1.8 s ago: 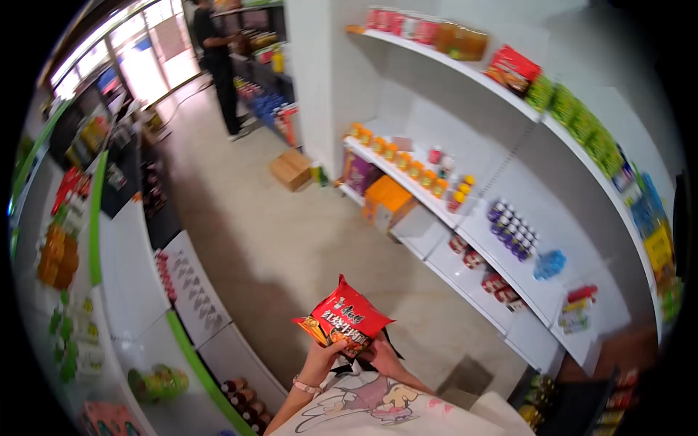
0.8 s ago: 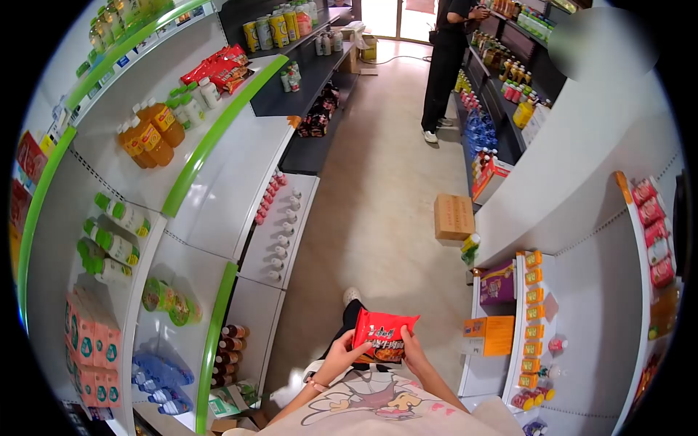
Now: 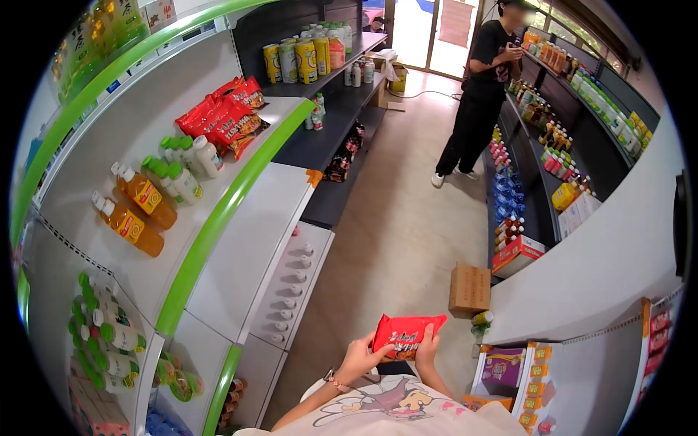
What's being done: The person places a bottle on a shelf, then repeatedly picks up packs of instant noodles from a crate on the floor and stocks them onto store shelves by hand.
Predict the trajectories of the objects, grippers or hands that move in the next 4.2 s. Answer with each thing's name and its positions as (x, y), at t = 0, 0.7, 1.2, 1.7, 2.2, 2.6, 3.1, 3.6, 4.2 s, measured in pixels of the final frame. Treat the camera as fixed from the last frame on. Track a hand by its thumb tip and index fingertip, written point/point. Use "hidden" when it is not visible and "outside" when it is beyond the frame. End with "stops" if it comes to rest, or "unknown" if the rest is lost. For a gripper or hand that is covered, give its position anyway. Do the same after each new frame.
red instant noodle pack: (407, 336) (397, 201) (353, 158) (298, 107) (255, 100) (253, 98) (252, 99) (252, 99) hidden
left hand: (392, 345)/(385, 336) (388, 201)/(380, 200) (347, 157)/(341, 159) (294, 106)/(283, 107) (277, 101)/(260, 97) (281, 103)/(270, 99) (297, 181)/(286, 184) (346, 281)/(338, 292) outside
right hand: (431, 324)/(420, 326) (410, 187)/(406, 195) (364, 143)/(360, 153) (309, 100)/(301, 97) (266, 91)/(258, 90) (263, 91)/(257, 84) (263, 98)/(263, 92) (289, 259)/(293, 265) outside

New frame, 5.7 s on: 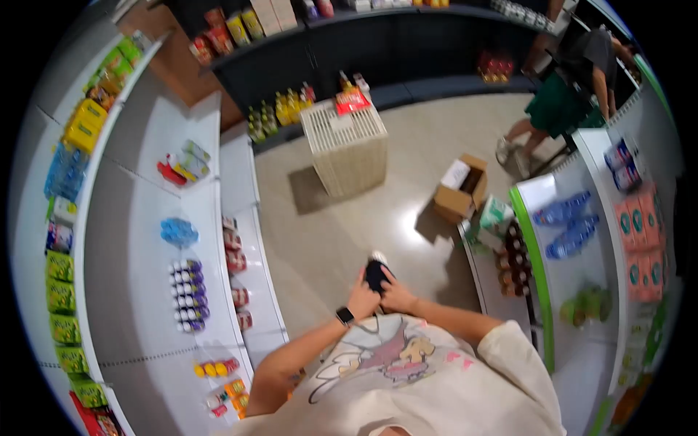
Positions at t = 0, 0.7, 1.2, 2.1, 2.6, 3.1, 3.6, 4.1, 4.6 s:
left hand: (375, 300)/(371, 302) (348, 226)/(344, 232) (339, 162)/(338, 167) (364, 145)/(362, 148) (362, 145)/(359, 149) (362, 149)/(361, 153) (364, 149)/(363, 152) (360, 120)/(360, 121) (340, 110)/(340, 113)
right hand: (385, 306)/(391, 304) (401, 225)/(406, 225) (379, 149)/(385, 151) (370, 144)/(372, 146) (370, 146)/(372, 148) (371, 151)/(374, 153) (369, 153)/(368, 152) (367, 128)/(366, 129) (369, 99)/(371, 100)

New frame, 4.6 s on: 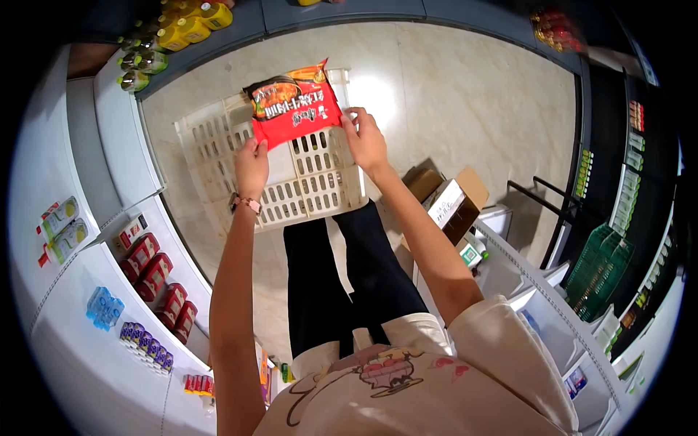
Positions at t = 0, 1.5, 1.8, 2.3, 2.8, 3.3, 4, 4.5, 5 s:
red instant noodle pack: (293, 106) (460, 394) (391, 420) outside outside outside stops
left hand: (264, 141)/(262, 141) (447, 400)/(446, 371) (399, 409)/(398, 386) outside outside unknown
right hand: (347, 121)/(352, 116) (502, 417)/(491, 405) outside outside outside outside outside stops

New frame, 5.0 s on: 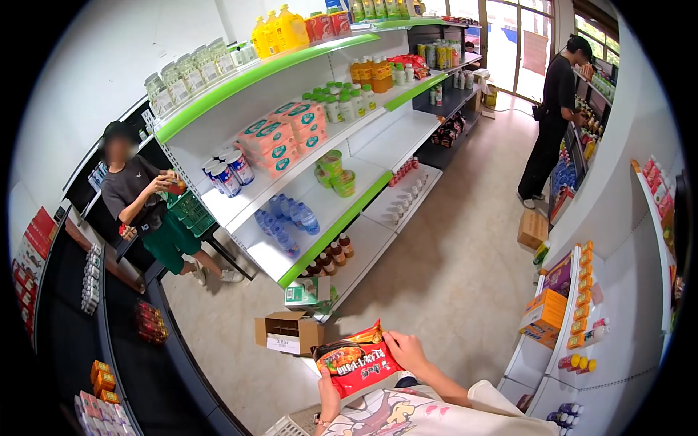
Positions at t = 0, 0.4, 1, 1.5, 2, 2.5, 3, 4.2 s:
red instant noodle pack: (356, 361) (356, 364) (356, 367) (366, 342) (415, 281) (437, 229) (418, 148) (478, 109)
left hand: (319, 367)/(342, 364) (318, 370)/(340, 367) (320, 374)/(342, 371) (331, 352)/(347, 347) (394, 302)/(365, 288) (436, 233)/(430, 227) (414, 152)/(406, 152) (471, 108)/(469, 106)
right hand: (386, 335)/(389, 342) (385, 338)/(388, 344) (387, 342)/(390, 347) (398, 317)/(401, 324) (428, 278)/(434, 275) (436, 215)/(439, 212) (439, 152)/(447, 150) (488, 108)/(489, 115)

